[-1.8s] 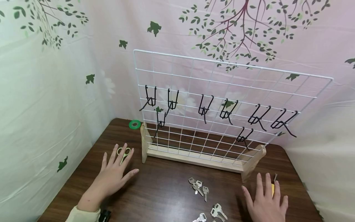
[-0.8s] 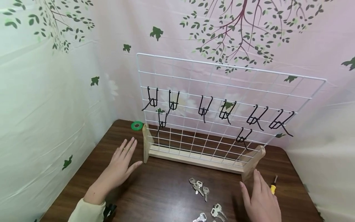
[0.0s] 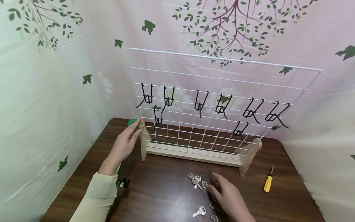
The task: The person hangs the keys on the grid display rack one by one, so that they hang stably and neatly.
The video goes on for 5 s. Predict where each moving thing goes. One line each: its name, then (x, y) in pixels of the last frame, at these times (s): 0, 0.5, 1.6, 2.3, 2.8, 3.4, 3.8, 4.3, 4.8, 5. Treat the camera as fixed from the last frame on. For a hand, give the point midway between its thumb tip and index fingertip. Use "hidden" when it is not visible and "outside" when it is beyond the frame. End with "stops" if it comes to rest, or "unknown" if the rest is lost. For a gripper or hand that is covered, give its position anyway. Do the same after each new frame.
silver key with ring: (205, 187) (205, 187) (203, 187) (203, 186) (203, 186) (192, 177) (177, 177) (162, 162) (144, 149) (139, 140)
right hand: (214, 181) (209, 187) (207, 188) (206, 188) (207, 188) (195, 181) (181, 177) (165, 160) (148, 142) (142, 133)

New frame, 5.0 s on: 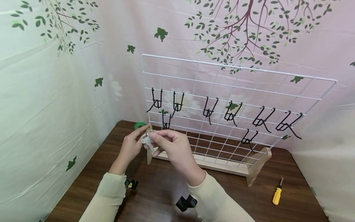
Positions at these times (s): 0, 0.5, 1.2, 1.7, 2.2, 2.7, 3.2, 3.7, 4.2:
silver key with ring: (148, 143) (144, 126) (143, 121) (146, 118) (153, 114) (158, 111) stops
right hand: (151, 136) (149, 121) (148, 116) (150, 113) (154, 112) (180, 151) (212, 190) (214, 192) (204, 190)

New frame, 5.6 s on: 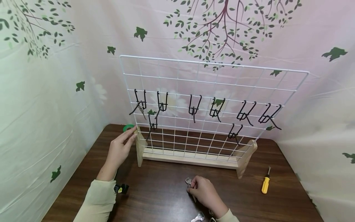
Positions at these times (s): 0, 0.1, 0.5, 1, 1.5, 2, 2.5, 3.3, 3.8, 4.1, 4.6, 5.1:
silver key with ring: (191, 191) (191, 191) (186, 193) (177, 189) (165, 177) (151, 162) (146, 152) (148, 148) (150, 144) (150, 140) (152, 134) (152, 134)
right hand: (192, 192) (192, 193) (187, 195) (176, 186) (166, 171) (152, 157) (147, 146) (149, 143) (151, 138) (154, 137) (168, 137) (195, 148)

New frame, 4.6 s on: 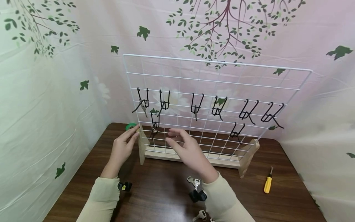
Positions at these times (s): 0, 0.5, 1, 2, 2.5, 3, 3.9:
right hand: (170, 136) (197, 146) (200, 164) (193, 183) (192, 182) (195, 180) (190, 179)

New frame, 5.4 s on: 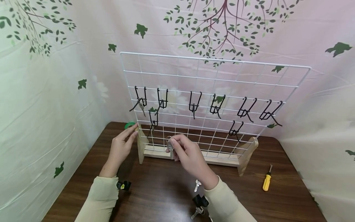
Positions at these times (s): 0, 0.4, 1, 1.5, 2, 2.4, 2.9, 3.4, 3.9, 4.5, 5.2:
silver key with ring: (170, 149) (163, 139) (158, 127) (159, 121) (160, 116) stops
silver key with ring: (197, 184) (197, 184) (197, 184) (197, 184) (197, 184) (197, 184) (197, 184) (198, 182) (197, 184) (201, 191) (200, 189)
right hand: (171, 144) (164, 134) (158, 121) (160, 117) (162, 118) (188, 136) (204, 174) (203, 184) (202, 186) stops

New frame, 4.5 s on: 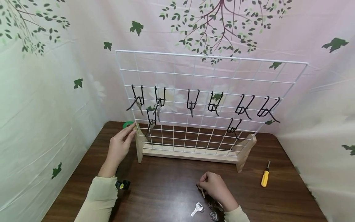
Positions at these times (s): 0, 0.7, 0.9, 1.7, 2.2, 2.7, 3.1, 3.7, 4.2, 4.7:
silver key with ring: (200, 189) (199, 188) (198, 186) (194, 179) (191, 171) (188, 149) (189, 133) (190, 128) (190, 124) (190, 118)
right hand: (203, 186) (202, 186) (201, 185) (195, 180) (192, 167) (192, 145) (195, 128) (196, 122) (196, 119) (196, 117)

